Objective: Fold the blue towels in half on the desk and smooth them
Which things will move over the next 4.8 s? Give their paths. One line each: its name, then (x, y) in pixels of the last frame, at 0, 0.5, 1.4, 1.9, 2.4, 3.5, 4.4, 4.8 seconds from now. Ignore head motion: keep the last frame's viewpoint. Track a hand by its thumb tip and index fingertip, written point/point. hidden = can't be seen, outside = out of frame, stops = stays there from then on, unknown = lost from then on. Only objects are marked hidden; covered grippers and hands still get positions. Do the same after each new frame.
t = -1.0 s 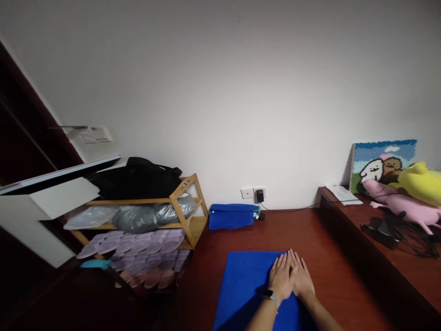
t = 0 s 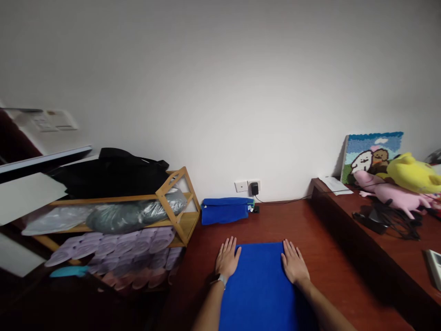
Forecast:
left hand: (240, 247)/(236, 237) (241, 248)/(236, 238) (282, 265)/(278, 248) (280, 264)/(277, 247) (281, 263)/(277, 247) (246, 255)/(246, 244) (240, 285)/(235, 268) (284, 286)/(280, 266)
right hand: (282, 254)/(284, 241) (281, 254)/(284, 242) (282, 253)/(284, 241) (285, 255)/(287, 242) (285, 257)/(286, 243) (284, 257)/(286, 244) (288, 283)/(290, 265) (288, 283)/(290, 265)

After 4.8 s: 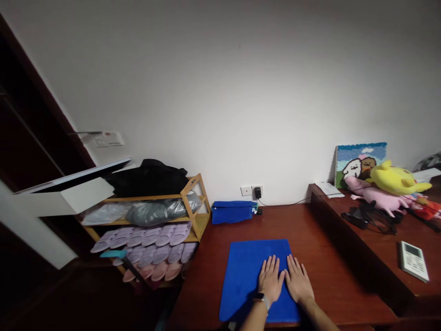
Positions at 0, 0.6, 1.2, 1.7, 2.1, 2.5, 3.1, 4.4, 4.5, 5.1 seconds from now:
left hand: (281, 272)/(279, 257) (243, 277)/(238, 262) (277, 282)/(274, 265) (243, 287)/(239, 271) (240, 289)/(236, 272) (240, 288)/(236, 271) (239, 287)/(236, 271) (279, 255)/(279, 245) (281, 253)/(282, 244) (240, 246)/(239, 238)
right hand: (285, 271)/(288, 258) (287, 274)/(290, 261) (290, 285)/(292, 269) (290, 286)/(292, 269) (290, 288)/(292, 272) (289, 291)/(292, 274) (289, 287)/(292, 272) (283, 253)/(283, 242) stops

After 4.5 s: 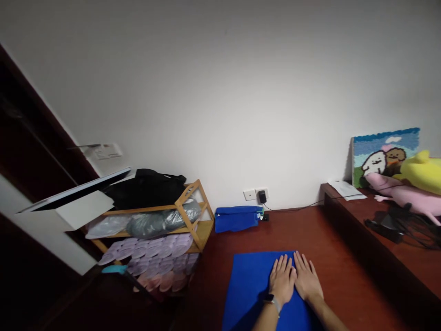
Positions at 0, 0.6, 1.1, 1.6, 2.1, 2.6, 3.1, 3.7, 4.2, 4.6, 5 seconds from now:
left hand: (291, 269)/(291, 257) (244, 259)/(243, 249) (290, 273)/(291, 261) (235, 283)/(234, 269) (219, 291)/(220, 278) (219, 291)/(219, 278) (219, 289)/(219, 276) (220, 286)/(222, 276) (286, 317)/(284, 293) (217, 317)/(218, 297) (212, 317)/(212, 298)
right hand: (293, 270)/(293, 255) (292, 266)/(294, 253) (294, 268)/(295, 254) (293, 267)/(296, 253) (291, 271)/(293, 257) (300, 310)/(304, 288) stops

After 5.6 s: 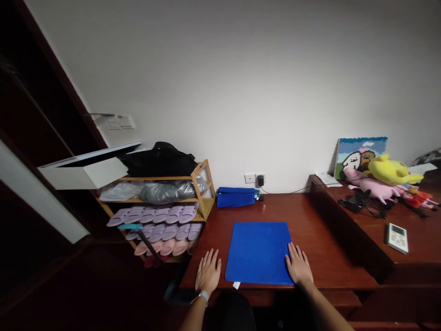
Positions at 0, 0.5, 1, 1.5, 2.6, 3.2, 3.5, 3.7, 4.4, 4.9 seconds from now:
left hand: (218, 260)/(217, 249) (220, 261)/(218, 250) (219, 261)/(218, 250) (220, 260)/(217, 250) (221, 260)/(218, 250) (219, 261)/(219, 251) (239, 243)/(238, 238) (274, 230)/(274, 224) (241, 227)/(239, 221) (276, 243)/(276, 233)
right hand: (286, 255)/(289, 244) (287, 256)/(290, 245) (286, 256)/(290, 245) (287, 255)/(290, 244) (287, 257)/(290, 245) (280, 230)/(282, 223) stops

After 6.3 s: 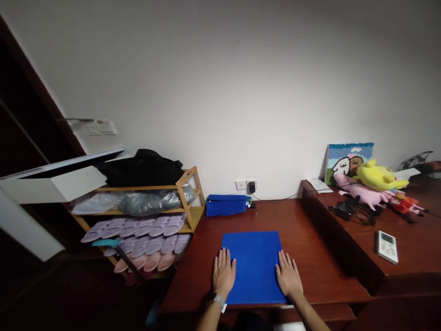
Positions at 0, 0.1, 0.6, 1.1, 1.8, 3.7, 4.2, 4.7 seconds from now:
blue towel with white tag: (253, 264) (253, 264) (253, 264) (253, 264) (253, 264) (285, 214) (284, 218) (284, 218)
left hand: (237, 259)/(232, 248) (252, 261)/(249, 248) (242, 269)/(239, 256) (211, 269)/(211, 260) (209, 271)/(211, 259) unknown
right hand: (277, 264)/(280, 251) (277, 264)/(280, 252) (277, 264)/(280, 252) (277, 265)/(280, 253) (276, 266)/(280, 253) (283, 222)/(285, 215) (241, 217)/(240, 216) (230, 206)/(232, 207)

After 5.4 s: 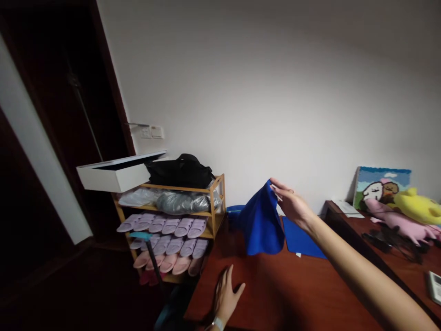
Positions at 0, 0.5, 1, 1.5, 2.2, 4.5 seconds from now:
blue towel with white tag: (263, 223) (288, 269) (290, 297) (315, 321) outside (271, 286)
left hand: (239, 282)/(233, 263) (275, 280)/(274, 270) (237, 250)/(242, 248) (273, 274)/(275, 271) (321, 329)/(309, 298) (223, 256)/(224, 256)
right hand: (274, 189)/(270, 180) (315, 205)/(307, 193) (341, 218)/(336, 210) (354, 265)/(345, 243) (328, 269)/(319, 257) (327, 267)/(322, 261)

